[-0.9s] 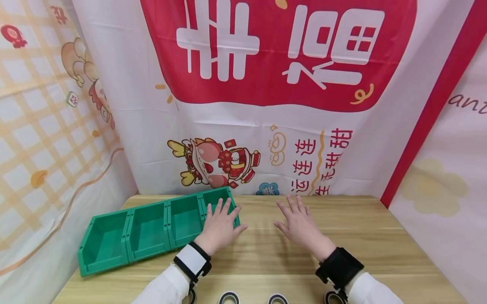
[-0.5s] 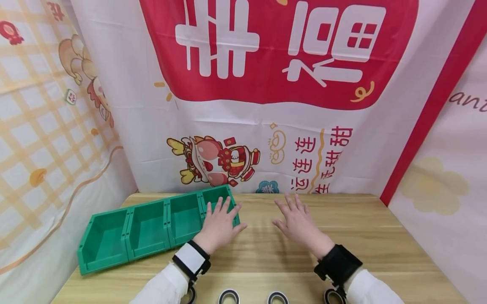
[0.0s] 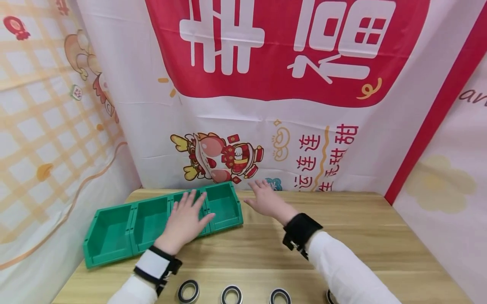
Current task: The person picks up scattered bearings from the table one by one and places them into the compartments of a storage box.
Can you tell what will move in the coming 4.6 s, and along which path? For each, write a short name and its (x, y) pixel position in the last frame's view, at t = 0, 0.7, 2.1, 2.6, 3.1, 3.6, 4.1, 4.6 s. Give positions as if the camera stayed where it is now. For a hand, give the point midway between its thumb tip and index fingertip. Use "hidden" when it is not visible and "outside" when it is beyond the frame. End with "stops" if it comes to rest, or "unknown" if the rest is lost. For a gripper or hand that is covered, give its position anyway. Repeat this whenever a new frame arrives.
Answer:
green four-compartment storage box: (164, 222) (170, 220) (186, 219) (205, 220) (230, 221) (249, 223) (258, 224) (258, 223)
left hand: (206, 203) (102, 225) (110, 227) (131, 222) (158, 218) (177, 218) (188, 217) (190, 217)
right hand: (242, 190) (230, 197) (246, 203) (264, 206) (291, 213) (310, 213) (320, 218) (321, 213)

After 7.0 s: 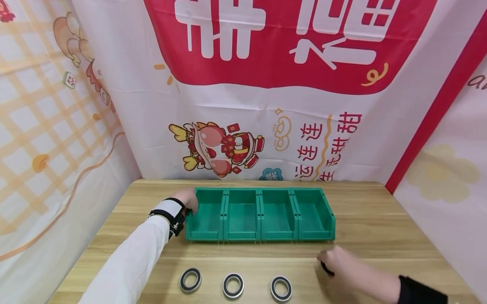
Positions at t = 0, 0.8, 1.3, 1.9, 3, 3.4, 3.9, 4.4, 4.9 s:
black and silver ring bearing: (327, 268) (309, 197) (304, 208) (305, 207) (307, 211) stops
black and silver ring bearing: (281, 288) (281, 288) (281, 288) (281, 288) (281, 288) (281, 288) (276, 293) (285, 254) (281, 200)
right hand: (321, 270) (304, 199) (302, 212) (300, 206) (261, 285) (261, 293) (266, 295) (276, 259) (271, 206)

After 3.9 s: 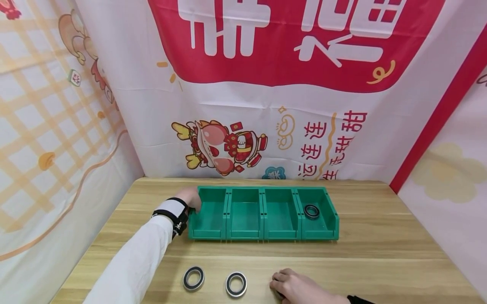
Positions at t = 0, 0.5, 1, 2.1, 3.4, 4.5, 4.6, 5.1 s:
black and silver ring bearing: (280, 292) (289, 254) (284, 199) (271, 213) (277, 213) stops
black and silver ring bearing: (236, 285) (236, 285) (236, 285) (236, 285) (236, 285) (232, 283) (231, 279) (240, 230)
right hand: (270, 295) (280, 259) (275, 206) (268, 215) outside (223, 301) (224, 293) (227, 234)

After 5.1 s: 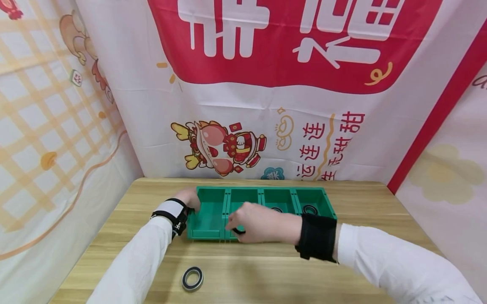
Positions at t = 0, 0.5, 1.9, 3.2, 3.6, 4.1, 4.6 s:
black and silver ring bearing: (239, 230) (239, 202) hidden (244, 213) stops
black and silver ring bearing: (193, 278) (193, 278) (193, 278) (191, 277) (189, 274) (194, 253) (199, 230)
right hand: (226, 234) (231, 203) (214, 198) (179, 303) (181, 295) (187, 287) (194, 237)

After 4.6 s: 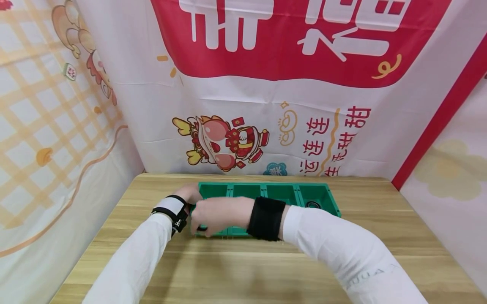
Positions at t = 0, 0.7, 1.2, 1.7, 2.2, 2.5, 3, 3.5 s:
black and silver ring bearing: (202, 227) (211, 207) (209, 213) (205, 218) (211, 214) stops
right hand: (196, 234) (205, 211) (205, 215) (205, 215) (230, 186) (270, 168) (286, 192) (285, 205)

